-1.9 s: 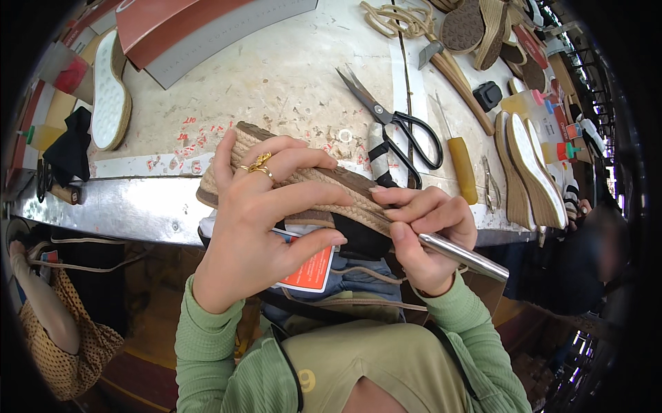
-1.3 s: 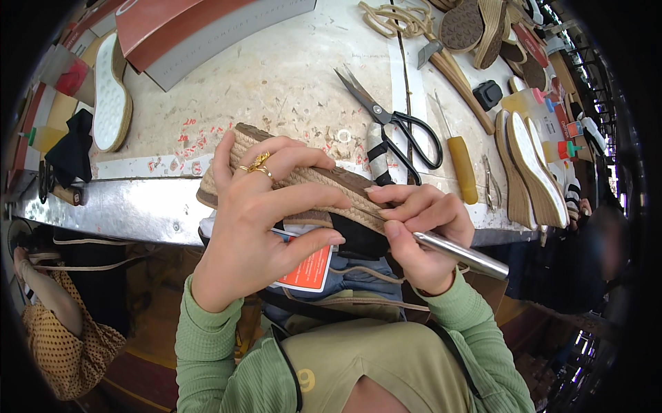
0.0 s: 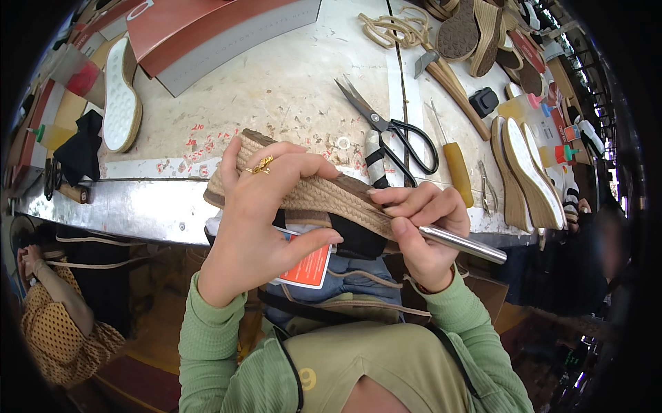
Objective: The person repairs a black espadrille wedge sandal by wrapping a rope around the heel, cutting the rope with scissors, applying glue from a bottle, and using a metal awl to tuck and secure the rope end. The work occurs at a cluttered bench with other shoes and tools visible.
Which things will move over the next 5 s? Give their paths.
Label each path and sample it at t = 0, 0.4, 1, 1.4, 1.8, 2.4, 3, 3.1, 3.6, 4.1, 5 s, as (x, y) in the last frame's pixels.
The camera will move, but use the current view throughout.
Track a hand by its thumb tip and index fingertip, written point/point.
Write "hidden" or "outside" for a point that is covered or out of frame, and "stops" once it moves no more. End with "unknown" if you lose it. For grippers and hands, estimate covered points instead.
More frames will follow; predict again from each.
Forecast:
silver metal needle tool: (453, 241) (443, 240) (457, 224) (446, 226) (453, 244) (440, 225) (443, 223) (440, 224) (444, 227) (427, 211) (432, 222)
left hand: (338, 241)/(322, 180) (340, 241)/(316, 191) (340, 240)/(316, 192) (340, 239)/(317, 190) (338, 240)/(317, 192) (341, 238)/(320, 190) (344, 239)/(324, 190) (344, 240)/(324, 191) (342, 239)/(324, 187) (339, 239)/(318, 184) (335, 238)/(307, 199)
right hand: (386, 225)/(411, 223) (376, 222)/(404, 222) (384, 220)/(410, 218) (379, 218)/(406, 215) (381, 226)/(402, 229) (371, 218)/(394, 214) (371, 213)/(392, 211) (370, 214)/(392, 212) (371, 217)/(394, 213) (356, 208)/(377, 199) (358, 214)/(379, 210)

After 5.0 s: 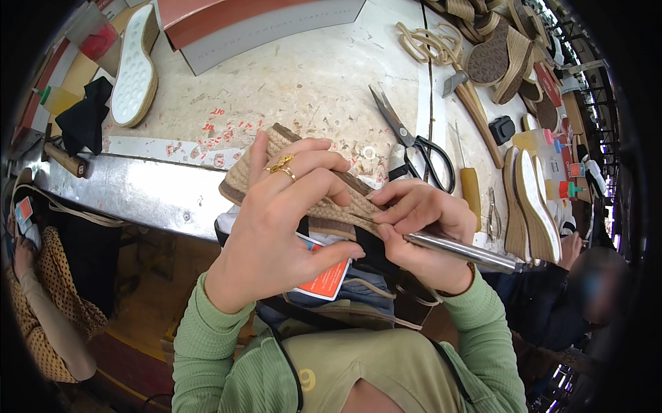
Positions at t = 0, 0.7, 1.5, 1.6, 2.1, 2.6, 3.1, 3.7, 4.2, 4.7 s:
black espadrille wedge sandal with orange tag: (323, 212) (322, 214) (334, 211) (335, 212) (328, 206) (327, 204) (329, 205) (344, 212) (333, 202) (366, 232)
silver metal needle tool: (452, 248) (449, 259) (534, 202) (505, 209) (455, 189) (455, 191) (467, 233) (501, 187) (490, 200) (490, 200)
left hand: (353, 250)/(333, 208) (350, 251)/(334, 219) (351, 248)/(340, 209) (348, 242)/(341, 200) (327, 203)/(343, 168) (330, 207)/(346, 169) (334, 206)/(344, 171) (344, 201)/(337, 171) (265, 152)/(263, 119) (292, 266)/(282, 178)
right hand: (381, 230)/(404, 229) (378, 234)/(401, 240) (491, 186)/(502, 179) (457, 193)/(475, 183) (384, 198)/(417, 172) (382, 204)/(416, 180) (397, 214)/(430, 209) (497, 216)/(501, 207) (388, 254)/(401, 206) (455, 165)/(447, 141)

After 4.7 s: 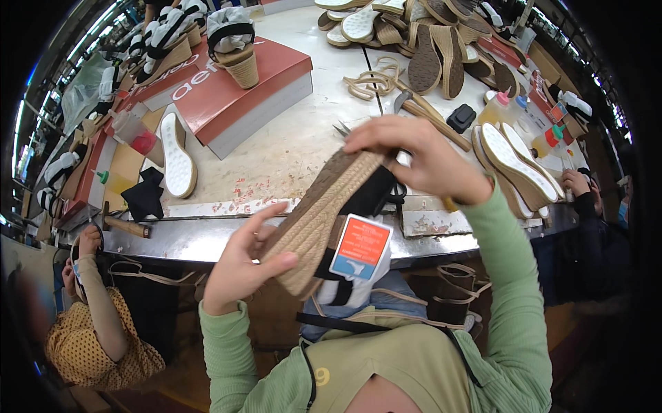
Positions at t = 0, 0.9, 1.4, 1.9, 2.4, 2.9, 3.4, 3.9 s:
black espadrille wedge sandal with orange tag: (333, 222) (315, 189) (317, 186) (297, 177) (299, 177) (306, 176) (307, 175) (303, 181)
left hand: (293, 254)/(282, 208) (310, 211)/(307, 210) (291, 194)/(268, 189) (288, 193)/(268, 202) (305, 181)/(325, 158) (301, 128)/(296, 118) (296, 186)/(298, 145) (298, 200)/(301, 144)
right hand: (378, 160)/(353, 148) (359, 222)/(360, 212) (368, 217)/(367, 209) (460, 180)/(462, 171) (460, 183)/(461, 173) (469, 182)/(470, 176) (475, 188)/(476, 181) (440, 178)/(446, 161)

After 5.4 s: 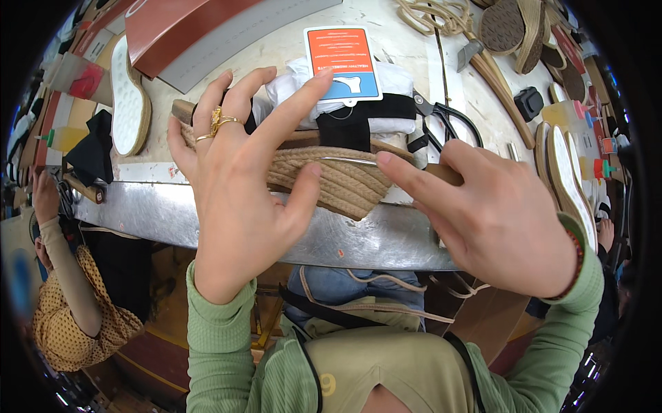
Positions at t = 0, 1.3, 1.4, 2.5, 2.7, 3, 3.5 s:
awl with yellow-brown handle: (424, 170) (422, 186) (422, 186) (433, 149) (425, 163) (423, 179) (430, 155)
left hand: (301, 168)/(325, 87) (332, 180)/(321, 94) (333, 179)/(321, 94) (331, 165)/(333, 89) (336, 167)/(323, 86) (338, 167)/(325, 87) (335, 161)/(334, 84)
right hand: (441, 202)/(392, 160) (433, 217)/(387, 173) (435, 218)/(389, 174) (440, 171)/(400, 137) (431, 205)/(393, 160) (436, 210)/(393, 164) (422, 170)/(386, 142)

